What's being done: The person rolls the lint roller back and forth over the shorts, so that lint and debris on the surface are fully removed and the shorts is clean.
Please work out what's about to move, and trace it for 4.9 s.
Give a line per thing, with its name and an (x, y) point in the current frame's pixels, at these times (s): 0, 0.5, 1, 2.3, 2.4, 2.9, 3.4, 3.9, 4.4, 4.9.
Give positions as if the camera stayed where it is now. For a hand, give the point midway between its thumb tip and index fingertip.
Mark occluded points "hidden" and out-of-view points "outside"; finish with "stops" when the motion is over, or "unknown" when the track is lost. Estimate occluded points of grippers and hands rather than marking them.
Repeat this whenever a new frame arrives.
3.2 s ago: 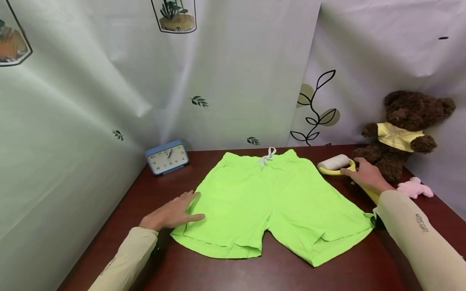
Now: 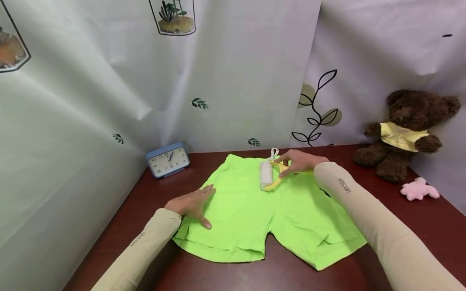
yellow lint roller: (278, 173) (296, 172) (332, 173) (276, 179) (262, 182) (233, 193) (254, 193) (287, 190) (325, 191) (338, 189)
left hand: (210, 210) (210, 210) (209, 210) (198, 225) stops
right hand: (275, 172) (294, 170) (329, 170) (271, 176) (256, 180) (226, 191) (250, 189) (285, 188) (321, 187) (338, 187)

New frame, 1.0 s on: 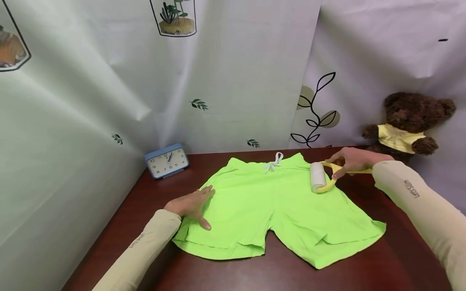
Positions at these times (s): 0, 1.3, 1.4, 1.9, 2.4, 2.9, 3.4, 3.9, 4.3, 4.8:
yellow lint roller: (331, 174) (275, 180) (261, 183) (232, 194) (253, 194) (286, 191) (323, 192) (337, 190) (358, 191) (361, 185)
left hand: (208, 211) (197, 226) stops
right hand: (328, 171) (270, 177) (256, 181) (225, 192) (249, 190) (284, 189) (320, 188) (337, 188) (358, 187) (361, 182)

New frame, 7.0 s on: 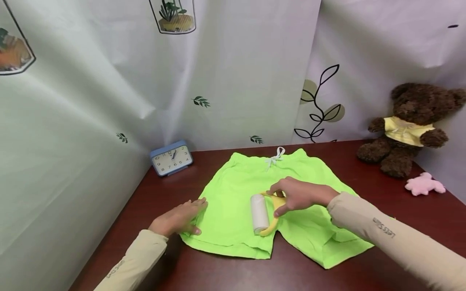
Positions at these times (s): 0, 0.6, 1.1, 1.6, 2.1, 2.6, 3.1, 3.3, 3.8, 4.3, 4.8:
yellow lint roller: (274, 211) (309, 209) (339, 209) (354, 210) (366, 212) (396, 213) (357, 191) (308, 199) (230, 221) (225, 226) (244, 225)
right hand: (269, 209) (305, 207) (334, 207) (351, 208) (364, 208) (398, 208) (356, 191) (305, 197) (222, 219) (216, 224) (236, 224)

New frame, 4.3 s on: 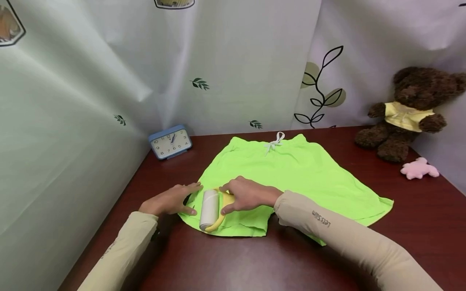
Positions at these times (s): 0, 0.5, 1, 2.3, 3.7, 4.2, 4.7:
yellow lint roller: (224, 207) (243, 206) (271, 204) (338, 205) hidden (391, 171) (303, 158)
right hand: (216, 205) (235, 205) (267, 202) (336, 201) unknown

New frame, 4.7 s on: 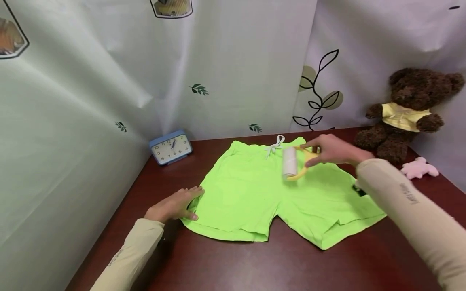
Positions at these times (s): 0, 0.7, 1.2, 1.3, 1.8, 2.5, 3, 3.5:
yellow lint roller: (303, 160) (227, 203) (227, 217) (232, 216) (277, 211) (303, 193) (335, 158) (350, 148)
right hand: (300, 159) (219, 198) (219, 213) (224, 212) (273, 208) (302, 189) (336, 155) (353, 144)

